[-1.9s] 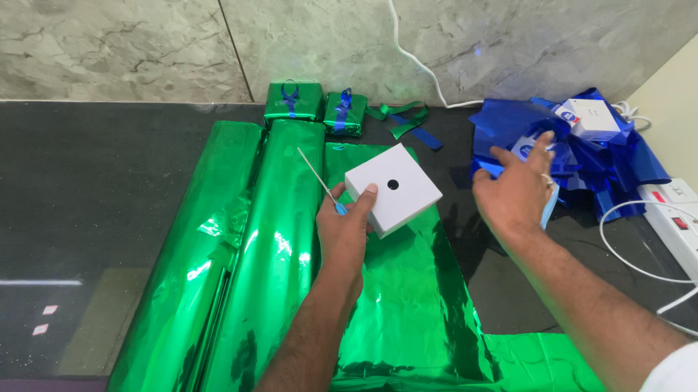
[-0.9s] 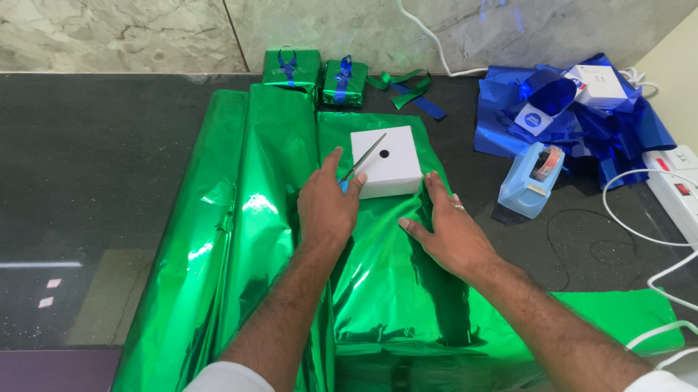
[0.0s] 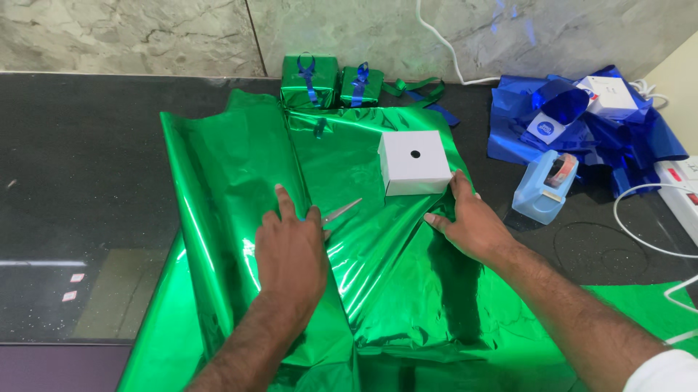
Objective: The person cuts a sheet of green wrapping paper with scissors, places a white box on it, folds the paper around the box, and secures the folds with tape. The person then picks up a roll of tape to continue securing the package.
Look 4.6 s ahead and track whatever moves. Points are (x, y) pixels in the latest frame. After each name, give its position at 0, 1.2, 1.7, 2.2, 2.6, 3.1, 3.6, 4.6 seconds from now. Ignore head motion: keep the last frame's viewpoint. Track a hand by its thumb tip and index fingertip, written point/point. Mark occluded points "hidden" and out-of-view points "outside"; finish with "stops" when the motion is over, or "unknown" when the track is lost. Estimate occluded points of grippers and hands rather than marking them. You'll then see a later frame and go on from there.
white box with black dot: (416, 162) (416, 162) (389, 150) (386, 154) (393, 158) (400, 159) (403, 161) (397, 170)
blue-handled scissors: (329, 218) (283, 150) (391, 172) (386, 183) (355, 224) stops
green foil wrapping paper roll: (327, 245) (288, 240) (281, 235) (281, 235) (283, 237) (287, 243) (286, 246) (293, 241)
left hand: (325, 235)/(311, 216) (295, 166)/(270, 166) (394, 195)/(390, 152) (390, 200)/(356, 150) (376, 245)/(314, 193) (365, 238)/(320, 193) (358, 257)/(314, 183) (353, 242)/(321, 185)
right hand: (428, 217)/(463, 170) (412, 217)/(444, 166) (409, 223)/(441, 173) (412, 205)/(430, 143) (396, 198)/(401, 171) (373, 184)/(398, 143) (380, 192)/(412, 147) (373, 200)/(417, 161)

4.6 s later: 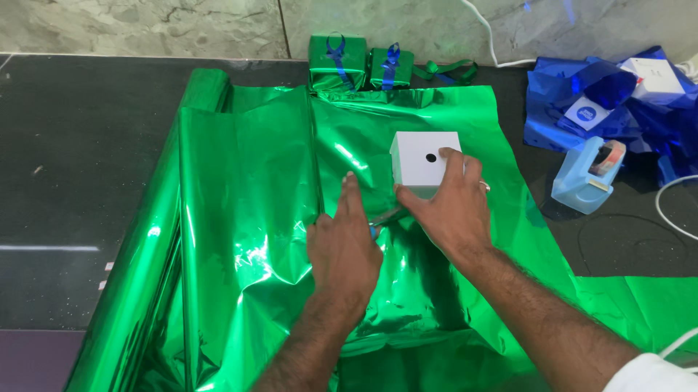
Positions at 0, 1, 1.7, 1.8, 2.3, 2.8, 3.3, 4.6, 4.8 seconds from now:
white box with black dot: (428, 163) (395, 167) (430, 166) (430, 166) (437, 159) stops
blue-handled scissors: (381, 221) (441, 185) (483, 209) (487, 213) (517, 242) (500, 251) (518, 247) (580, 258) (589, 259)
green foil wrapping paper roll: (316, 234) (323, 229) (323, 229) (323, 229) (323, 229) (323, 229) (323, 229) (336, 242) (344, 247)
left hand: (378, 237)/(347, 178) (438, 201)/(414, 184) (424, 192)/(424, 156) (419, 197)/(422, 156) (419, 202)/(398, 132) (492, 214)/(485, 220) (492, 214)/(483, 219) (559, 274)/(550, 270) (580, 304)/(574, 289)
right hand: (400, 194)/(448, 153) (427, 176)/(425, 190) (475, 193)/(478, 218) (480, 193)/(481, 214) (520, 208)/(502, 238) (484, 248)/(470, 251) (560, 242)/(537, 250) (617, 272)/(569, 258) (621, 264)/(583, 262)

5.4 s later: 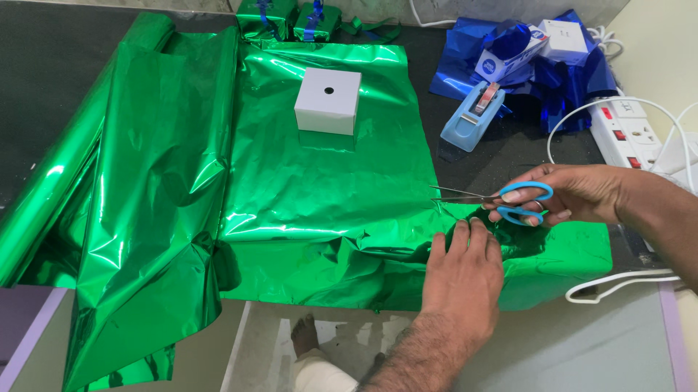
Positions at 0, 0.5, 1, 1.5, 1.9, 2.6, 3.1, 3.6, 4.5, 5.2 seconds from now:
blue-handled scissors: (493, 199) (499, 199) (497, 196) (494, 194) (499, 193) (487, 194) (484, 188) (474, 189) (459, 186) (444, 185)
right hand: (507, 192)/(500, 204) (515, 193)/(504, 206) (508, 193)/(502, 210) (502, 191)/(498, 208) (509, 189)/(504, 205) (495, 199)/(485, 200) (490, 192)/(483, 197) (483, 194)/(475, 194) (464, 187)/(457, 194) (449, 184)/(444, 191)

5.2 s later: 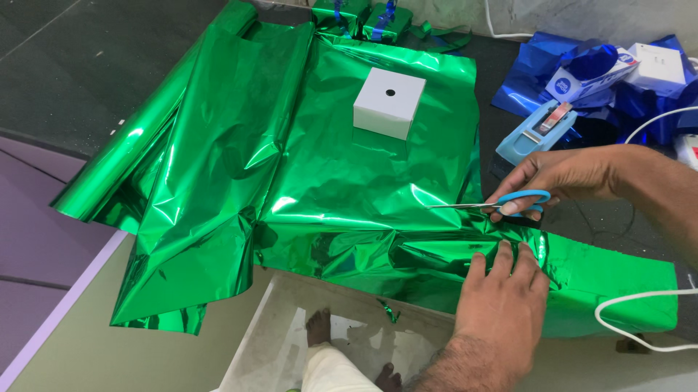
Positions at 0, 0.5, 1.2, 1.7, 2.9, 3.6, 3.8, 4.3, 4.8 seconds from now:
blue-handled scissors: (493, 206) (487, 203) (479, 200) (474, 199) (456, 196) (439, 192) (432, 194) (421, 193) (413, 190)
left hand: (519, 331)/(530, 265) (521, 330)/(532, 266) (521, 334)/(533, 268) (524, 332)/(535, 267) (524, 332)/(536, 270) (528, 333)/(537, 270) (531, 330)/(540, 268) stops
right hand: (499, 206)/(492, 213) (494, 205)/(486, 212) (486, 203)/(478, 209) (480, 205)/(470, 208) (462, 202)/(454, 203) (448, 201)/(434, 202) (440, 204)/(429, 203) (431, 204)/(420, 205) (422, 198)/(413, 200)

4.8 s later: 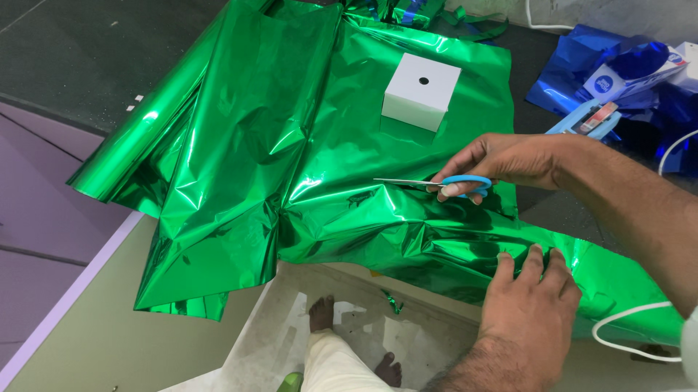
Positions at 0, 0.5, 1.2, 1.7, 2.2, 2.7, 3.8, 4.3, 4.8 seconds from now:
blue-handled scissors: (437, 184) (432, 183) (420, 176) (413, 177) (411, 177) (401, 173) (477, 189) (444, 158) (443, 159)
left hand: (553, 331)/(564, 272) (556, 331)/(565, 273) (554, 337)/(565, 277) (554, 340)/(565, 274) (559, 337)/(566, 275) (559, 328)/(567, 273) (536, 311)/(552, 282) (349, 186)/(349, 145) (344, 190)/(347, 152)
right hand: (448, 194)/(436, 195) (441, 194)/(430, 195) (428, 186)/(418, 188) (420, 188)/(413, 189) (419, 187)/(412, 189) (409, 182)/(403, 183) (486, 197)/(471, 196) (435, 168)/(438, 160) (430, 168)/(440, 162)

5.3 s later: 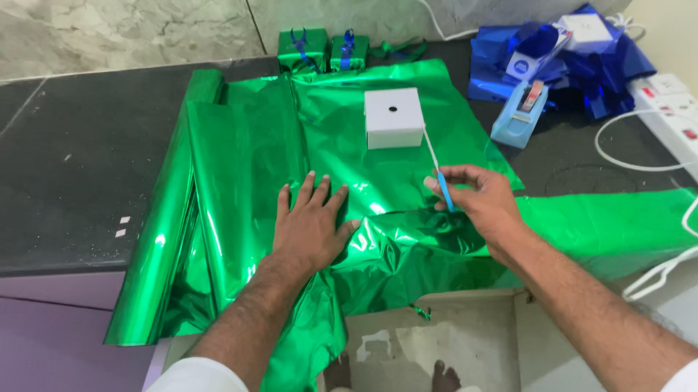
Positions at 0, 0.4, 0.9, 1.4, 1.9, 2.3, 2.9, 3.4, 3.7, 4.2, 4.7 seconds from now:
blue-handled scissors: (438, 172) (405, 191) (386, 221) (388, 239) (387, 249) (385, 245) (409, 224) (396, 214) (385, 216) (390, 219) (402, 213)
left hand: (357, 225)/(344, 185) (357, 223)/(340, 183) (356, 224)/(341, 184) (356, 226)/(341, 185) (355, 225)/(341, 185) (354, 225)/(341, 185) (360, 238)/(356, 190) (355, 246)/(361, 201) stops
right hand: (432, 185)/(436, 177) (396, 202)/(404, 188) (380, 226)/(383, 230) (382, 238)/(393, 253) (382, 246)/(392, 258) (379, 244)/(388, 258) (415, 233)/(414, 236) (403, 221)/(399, 226) (391, 222)/(387, 227) (396, 228)/(389, 228) (409, 213)/(403, 219)

